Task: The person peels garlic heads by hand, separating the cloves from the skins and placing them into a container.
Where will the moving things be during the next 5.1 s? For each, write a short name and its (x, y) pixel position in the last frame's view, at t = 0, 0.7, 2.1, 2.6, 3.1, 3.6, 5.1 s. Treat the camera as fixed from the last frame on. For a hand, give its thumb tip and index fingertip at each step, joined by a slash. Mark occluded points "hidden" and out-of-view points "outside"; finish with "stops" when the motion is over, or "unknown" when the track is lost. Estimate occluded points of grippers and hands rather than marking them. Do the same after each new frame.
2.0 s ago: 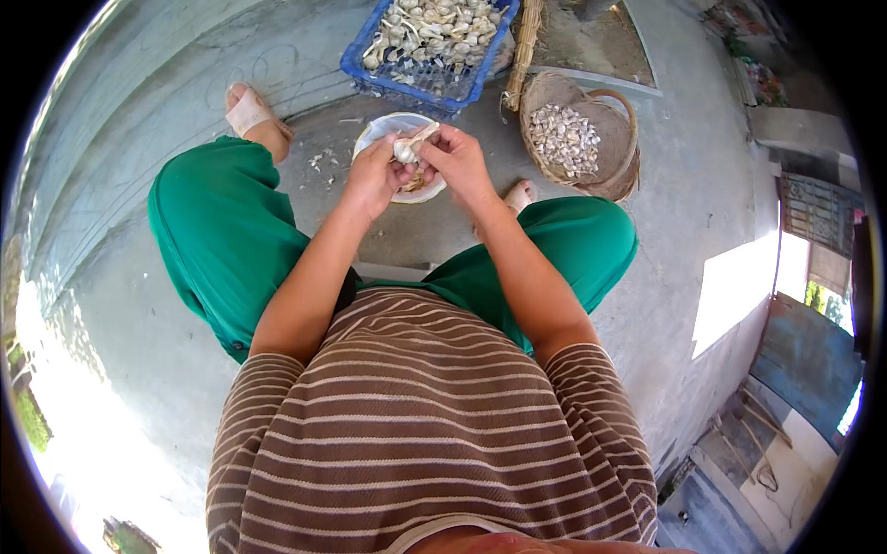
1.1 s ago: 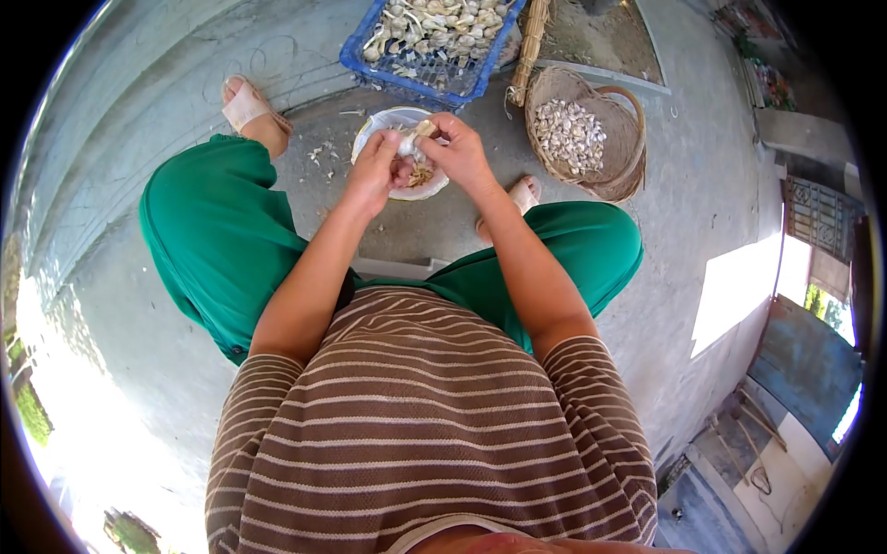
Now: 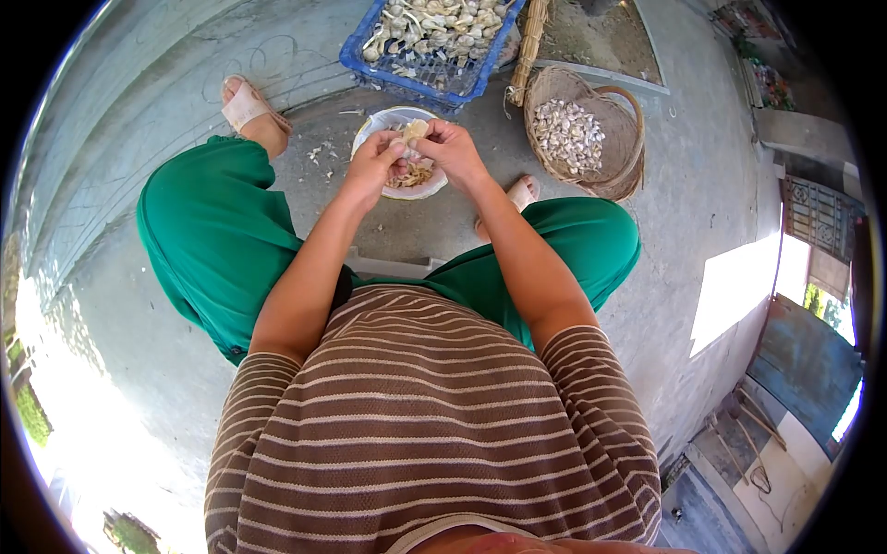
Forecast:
garlic head with stem: (407, 144) (400, 136) (393, 138) (393, 140) (380, 140) (390, 140) (402, 131)
left hand: (402, 145)/(403, 137) (392, 135)/(401, 126) (396, 127)/(399, 125) (409, 135)/(409, 133) (399, 136)/(396, 137) (409, 131)/(409, 131) (393, 127)/(406, 121)
right hand: (413, 142)/(419, 142) (429, 134)/(428, 122) (419, 135)/(414, 127) (419, 138)/(416, 129) (441, 127)/(441, 122) (427, 135)/(429, 129) (428, 132)/(428, 126)

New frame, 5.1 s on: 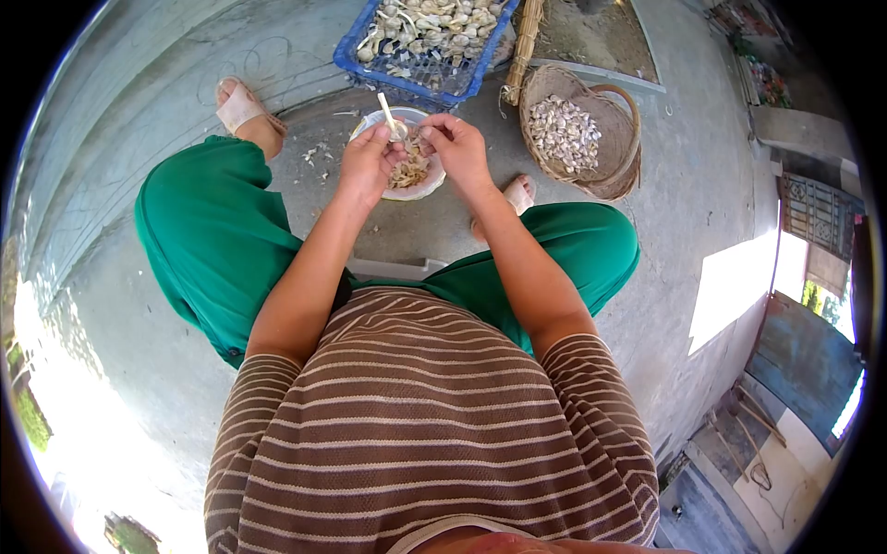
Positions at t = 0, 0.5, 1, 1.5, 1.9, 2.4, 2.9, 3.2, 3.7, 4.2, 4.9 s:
garlic head with stem: (396, 132) (404, 135) (398, 133) (405, 136) (403, 139) (392, 131) (397, 132) (403, 136) (426, 126) (421, 135) (402, 133)
left hand: (387, 128)/(400, 121) (401, 132)/(405, 122) (387, 126)/(400, 119) (396, 136)/(404, 130) (393, 133)/(400, 130) (384, 126)/(399, 121) (385, 127)/(392, 128) (398, 130)/(404, 134) (380, 140)/(386, 139) (417, 151)/(411, 141) (404, 139)/(407, 128)
right hand: (422, 133)/(422, 126) (409, 141)/(419, 134) (419, 132)/(421, 124) (404, 146)/(414, 135) (404, 146)/(415, 139) (424, 124)/(420, 130) (415, 131)/(409, 115) (406, 140)/(400, 129) (432, 122)/(422, 120) (428, 124)/(425, 128) (426, 127)/(426, 122)

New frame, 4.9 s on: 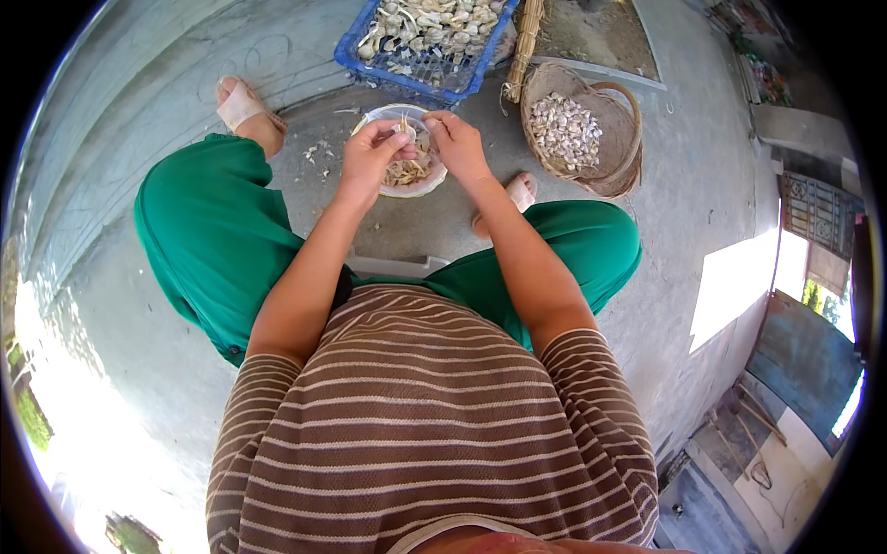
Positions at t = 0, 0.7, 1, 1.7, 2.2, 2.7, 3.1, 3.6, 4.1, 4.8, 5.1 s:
garlic head with stem: hidden hidden hidden hidden hidden hidden (377, 39) (400, 125) (410, 142) stops
left hand: (405, 136)/(408, 125) (399, 132)/(404, 127) (401, 131)/(409, 131) (400, 130)/(402, 140) (405, 127)/(413, 134) (400, 131)/(406, 127) (396, 128)/(403, 124) (405, 130)/(403, 116) (413, 154)/(411, 130) (397, 136)/(412, 139) (397, 136)/(416, 145)
right hand: (428, 124)/(427, 119) (429, 121)/(422, 126) (428, 121)/(418, 121) (540, 111)/(523, 107) (469, 62)/(462, 58) (366, 38)/(374, 36) (375, 35)/(383, 36) (418, 114)/(418, 113) (427, 137)/(426, 142) (421, 142)/(419, 140) (416, 146)/(417, 147)

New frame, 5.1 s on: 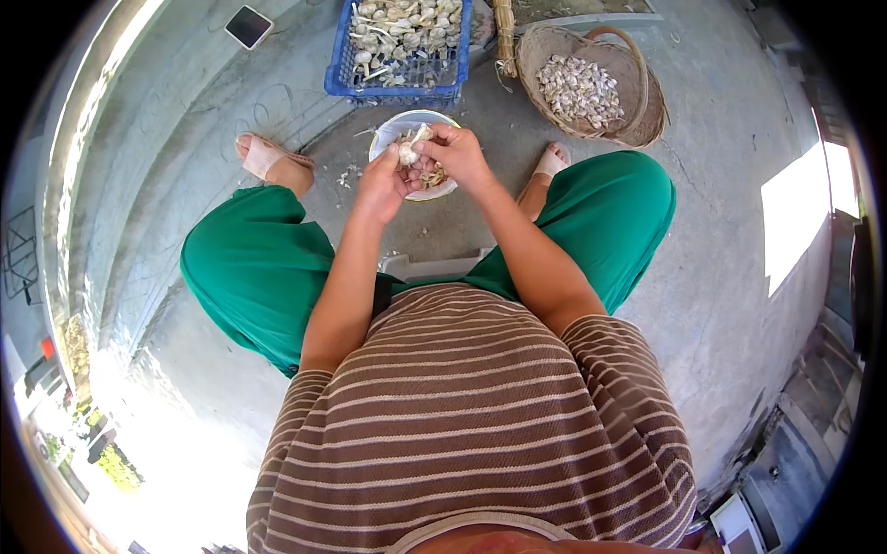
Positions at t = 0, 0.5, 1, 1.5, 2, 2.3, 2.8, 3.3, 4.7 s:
garlic head with stem: (407, 152) (408, 153) (406, 142) (407, 146) (418, 146) (426, 149) (435, 154) stops
left hand: (394, 145)/(416, 148) (402, 151)/(410, 143) (398, 144)/(401, 135) (394, 149)/(399, 147) (398, 143)/(403, 143) (402, 143)/(404, 147) (402, 148)/(404, 149) (409, 145)/(411, 146) (416, 148)/(417, 137)
right hand: (415, 149)/(416, 149) (414, 148)/(414, 146) (417, 134)/(411, 130) (408, 147)/(402, 140) (417, 146)/(416, 144) (410, 152)/(413, 148) (420, 149)/(420, 146) stops

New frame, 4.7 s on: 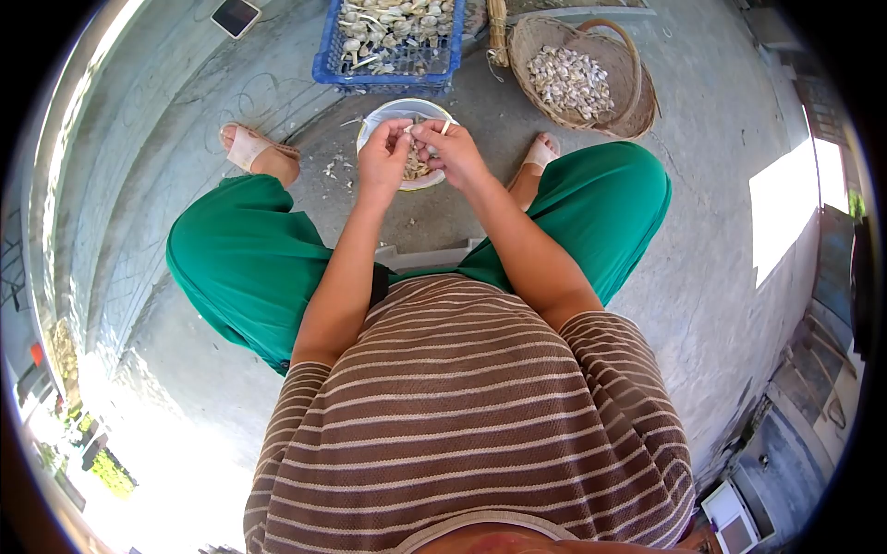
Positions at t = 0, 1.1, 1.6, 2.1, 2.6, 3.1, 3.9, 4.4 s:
garlic head with stem: (432, 143) (414, 129) (407, 129) (411, 136) (390, 127) (395, 121) (412, 134) (409, 131)
left hand: (408, 136)/(410, 124) (404, 130)/(407, 126) (406, 133)/(409, 119) (410, 136)/(410, 126) (376, 122)/(391, 117) (381, 122)/(393, 115) (412, 142)/(411, 123) (412, 139)/(407, 123)
right hand: (416, 130)/(416, 136) (421, 116)/(409, 113) (419, 127)/(413, 122) (411, 141)/(406, 137) (416, 131)/(410, 120) (468, 96)/(464, 91) (421, 131)/(414, 130) (421, 128)/(420, 128)

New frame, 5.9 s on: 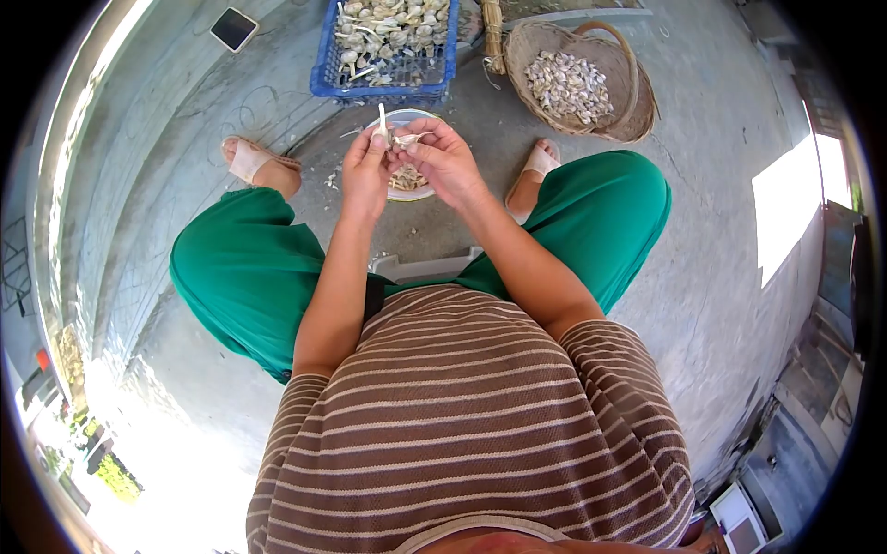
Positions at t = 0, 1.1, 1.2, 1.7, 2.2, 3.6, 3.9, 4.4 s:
garlic head with stem: (383, 138) (387, 148) (388, 147) (392, 145) (395, 144) stops
left hand: (380, 137)/(389, 125) (399, 147)/(401, 145) (397, 145)/(398, 145) (398, 139)/(400, 140) (406, 144)/(405, 141) (398, 149)/(401, 140) (408, 146)/(411, 137) (398, 147)/(404, 143)
right hand: (411, 145)/(407, 134) (408, 146)/(406, 138) (411, 143)/(408, 135) (423, 131)/(419, 126) (416, 140)/(415, 132) (565, 85)/(533, 69) (413, 136)/(414, 130) (404, 149)/(409, 144)

